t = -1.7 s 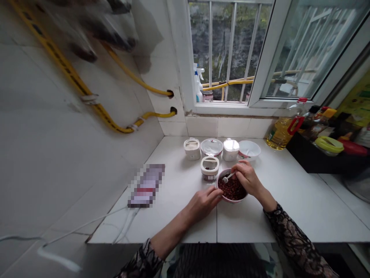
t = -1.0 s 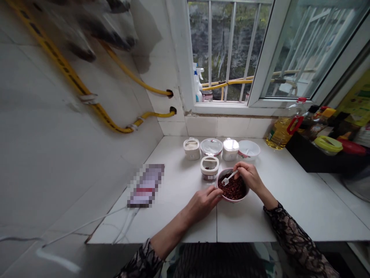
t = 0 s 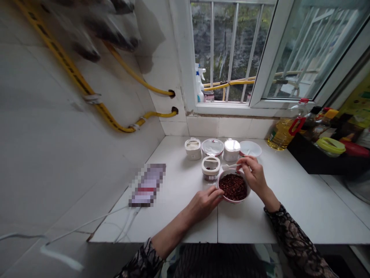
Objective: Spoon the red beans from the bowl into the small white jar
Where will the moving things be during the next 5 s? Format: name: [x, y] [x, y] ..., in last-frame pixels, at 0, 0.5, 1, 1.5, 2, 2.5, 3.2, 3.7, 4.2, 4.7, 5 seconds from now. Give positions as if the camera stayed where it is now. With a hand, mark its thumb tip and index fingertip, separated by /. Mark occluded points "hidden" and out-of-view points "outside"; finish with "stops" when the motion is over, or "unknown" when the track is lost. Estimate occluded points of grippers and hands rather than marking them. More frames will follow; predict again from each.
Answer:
small white plastic spoon: [232, 167] [233, 177] [234, 174] [222, 160] [234, 172] [231, 176] [224, 161] [233, 172] [232, 175] [230, 169] [220, 164]
right hand: [241, 164]/[235, 166] [241, 169]/[237, 173] [243, 167]/[239, 168] [232, 163]/[226, 164] [242, 166]/[237, 171] [239, 169]/[235, 173] [237, 160]/[233, 161] [241, 165]/[237, 170] [241, 167]/[237, 170] [240, 163]/[237, 165] [230, 165]/[224, 165]

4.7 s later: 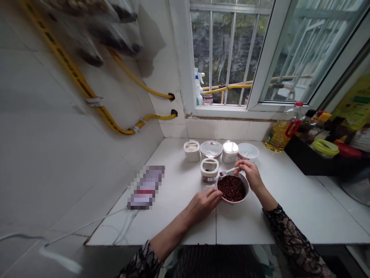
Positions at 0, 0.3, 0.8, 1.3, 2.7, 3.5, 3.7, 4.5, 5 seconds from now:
small white plastic spoon: [229, 171] [219, 165] [231, 176] [231, 176] [232, 177] [229, 180] [229, 176] [231, 172] [229, 179]
right hand: [239, 165]/[236, 166] [229, 166]/[223, 166] [238, 170]/[233, 174] [240, 169]/[236, 172] [238, 170]/[234, 175] [237, 171]/[233, 173] [238, 168]/[235, 169] [239, 167]/[234, 170] [237, 170]/[233, 174]

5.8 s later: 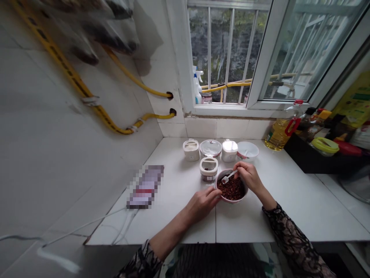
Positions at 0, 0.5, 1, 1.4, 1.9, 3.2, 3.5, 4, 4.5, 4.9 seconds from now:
small white plastic spoon: [230, 176] [229, 168] [220, 163] [230, 179] [229, 180] [228, 165] [227, 179] [231, 176] stops
right hand: [237, 168]/[234, 172] [239, 163]/[235, 164] [232, 164]/[226, 164] [236, 170]/[233, 174] [234, 171]/[232, 174] [238, 161]/[234, 161] [233, 169]/[230, 173] [238, 167]/[234, 168] stops

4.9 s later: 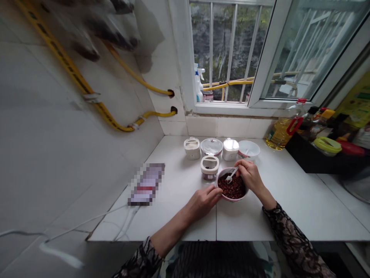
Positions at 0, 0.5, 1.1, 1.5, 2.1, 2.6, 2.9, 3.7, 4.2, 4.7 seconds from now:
small white plastic spoon: [232, 175] [233, 174] [223, 159] [231, 166] [228, 177] [228, 179] [230, 177] [218, 163] [233, 170] [232, 176]
right hand: [239, 165]/[235, 168] [241, 164]/[237, 166] [233, 159]/[228, 159] [241, 161]/[235, 162] [235, 169]/[232, 171] [235, 169]/[232, 172] [237, 167]/[234, 169] [229, 164]/[222, 164] [241, 165]/[238, 167] [240, 170]/[236, 173]

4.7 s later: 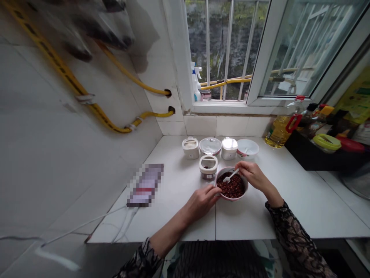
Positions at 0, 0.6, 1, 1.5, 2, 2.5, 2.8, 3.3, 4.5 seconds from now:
small white plastic spoon: [231, 175] [232, 174] [229, 163] [220, 160] [226, 175] stops
right hand: [239, 169]/[235, 172] [243, 166]/[239, 168] [239, 159]/[237, 160] [233, 160]/[227, 161] [234, 168]/[229, 171] [237, 168]/[231, 171] [238, 169]/[232, 171] [240, 167]/[235, 168] [236, 168]/[232, 171]

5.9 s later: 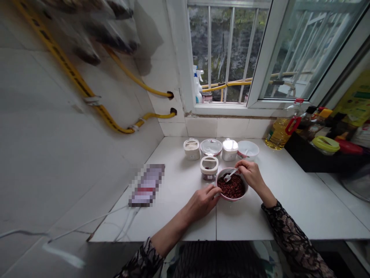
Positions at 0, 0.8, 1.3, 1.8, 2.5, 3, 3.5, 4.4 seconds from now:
small white plastic spoon: [231, 175] [219, 162] [231, 171] [229, 177] [231, 176] [229, 177] [228, 168] [229, 174]
right hand: [240, 168]/[235, 170] [230, 163]/[223, 163] [240, 166]/[236, 167] [239, 169]/[234, 172] [239, 168]/[234, 171] [238, 170]/[232, 172] [238, 163]/[234, 164] [236, 169]/[231, 172]

